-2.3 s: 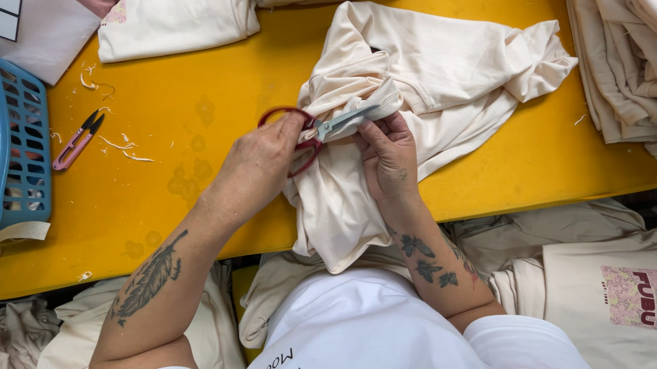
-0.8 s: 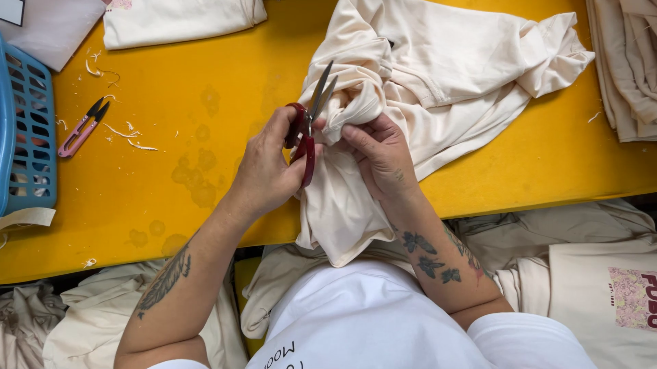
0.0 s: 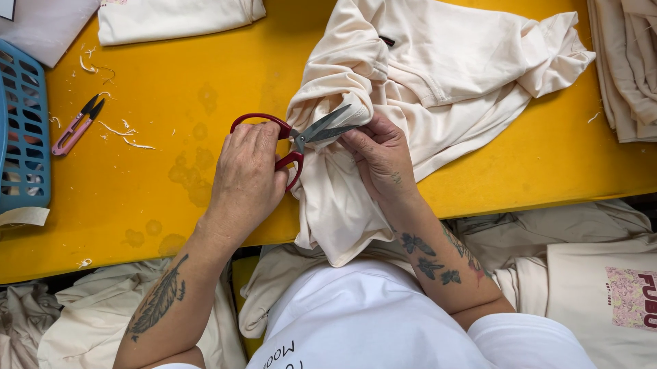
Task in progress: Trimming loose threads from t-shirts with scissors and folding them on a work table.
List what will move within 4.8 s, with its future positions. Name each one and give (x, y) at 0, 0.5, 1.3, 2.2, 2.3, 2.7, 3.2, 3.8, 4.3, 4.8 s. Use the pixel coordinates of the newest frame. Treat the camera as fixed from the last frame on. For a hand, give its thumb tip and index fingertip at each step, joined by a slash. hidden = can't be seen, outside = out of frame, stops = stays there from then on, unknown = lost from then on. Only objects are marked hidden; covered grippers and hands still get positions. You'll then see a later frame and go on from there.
red-handled scissors: (298, 140) (299, 142) (178, 129) (150, 155) (145, 160) (158, 112) (96, 122) stops
cream FUBU t-shirt: (421, 97) (422, 99) (412, 104) (358, 124) (372, 112) (362, 128) (360, 130) (359, 141) (345, 148) (335, 153)
left hand: (273, 162)/(282, 134) (274, 162)/(282, 137) (175, 145)/(155, 139) outside (100, 65)/(90, 64) (160, 137)/(144, 122) (318, 63)/(322, 47) (354, 57)/(346, 47) outside (303, 36)/(302, 32)
right hand: (345, 132)/(349, 115) (343, 135)/(348, 116) (374, 140)/(370, 125) unknown

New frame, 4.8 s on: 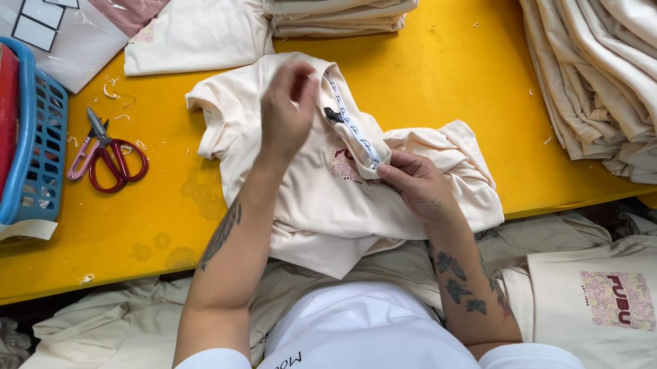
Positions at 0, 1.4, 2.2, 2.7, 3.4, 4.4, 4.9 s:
cream FUBU t-shirt: (339, 179) (357, 157) (349, 153) (349, 155) (353, 155) stops
left hand: (315, 82)/(314, 79) (268, 63)/(272, 63) (289, 72)/(291, 76) (289, 72)/(291, 78) (290, 72)/(292, 79) (261, 62)/(263, 68) (261, 63)/(263, 68)
right hand: (380, 169)/(369, 155) (452, 46)/(450, 63) (437, 43)/(438, 59) (437, 43)/(437, 54) (438, 45)/(437, 54) (427, 50)/(428, 69) (423, 57)/(421, 65)

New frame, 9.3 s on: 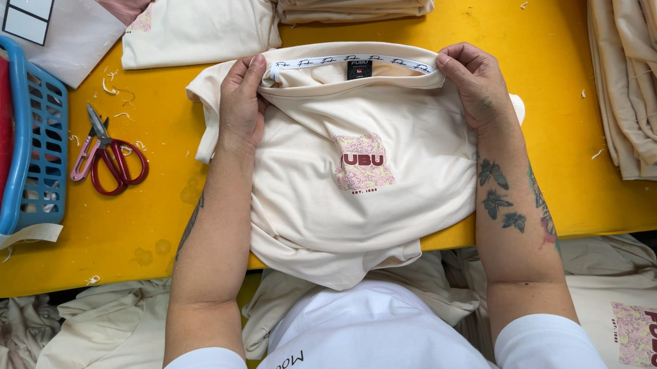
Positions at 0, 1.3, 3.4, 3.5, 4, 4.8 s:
cream FUBU t-shirt: (361, 166) (360, 166) hidden (370, 90) (349, 180) (363, 170)

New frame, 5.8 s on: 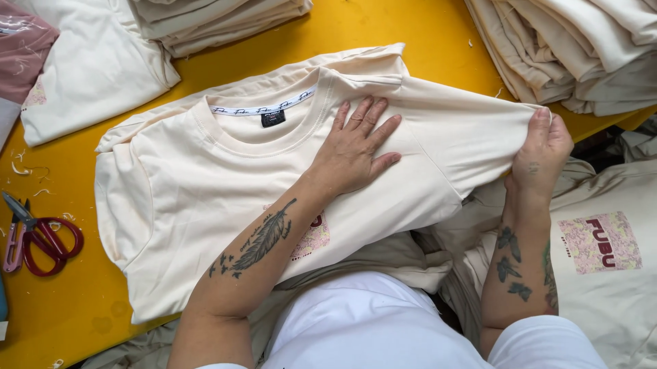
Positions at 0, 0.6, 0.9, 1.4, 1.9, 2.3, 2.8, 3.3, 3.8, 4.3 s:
cream FUBU t-shirt: (282, 179) (263, 188) (266, 187) (269, 186) (291, 176) (291, 180) (279, 196) (280, 195) (288, 184) (270, 200)
left hand: (400, 157)/(398, 118) (304, 123)/(311, 113) (386, 237)/(387, 212) (376, 240)/(383, 229) (131, 232)/(107, 231) (127, 229)/(110, 220) (189, 238)/(179, 221) (149, 247)/(138, 242) (160, 240)/(149, 226) (181, 246)/(177, 226)
right hand: (544, 109)/(533, 129) (419, 189)/(433, 174) (414, 176)/(419, 178) (461, 157)/(455, 159) (302, 209)/(295, 199) (205, 244)/(197, 232) (208, 231)/(202, 220) (243, 181)/(225, 187) (279, 156)/(272, 142) (199, 242)/(201, 230)

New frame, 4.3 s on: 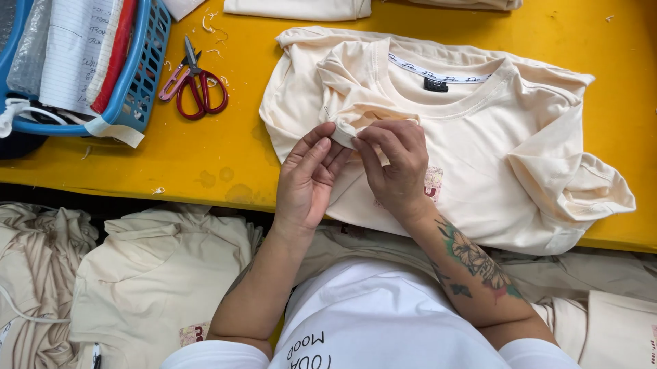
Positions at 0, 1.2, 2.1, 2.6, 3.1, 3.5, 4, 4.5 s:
left hand: (324, 142)/(328, 124) (286, 140)/(298, 156) (316, 54)/(322, 40) (317, 59)/(328, 55) (319, 81)/(341, 63) (319, 65)/(328, 53) (290, 39)/(280, 34) (275, 26)/(271, 16)
right hand: (354, 142)/(363, 132) (431, 114)/(402, 112) (554, 94)/(587, 77) (543, 94)/(542, 92) (521, 96)/(528, 99) (530, 128)/(538, 117) (587, 89)/(609, 66) (600, 79)/(618, 65)

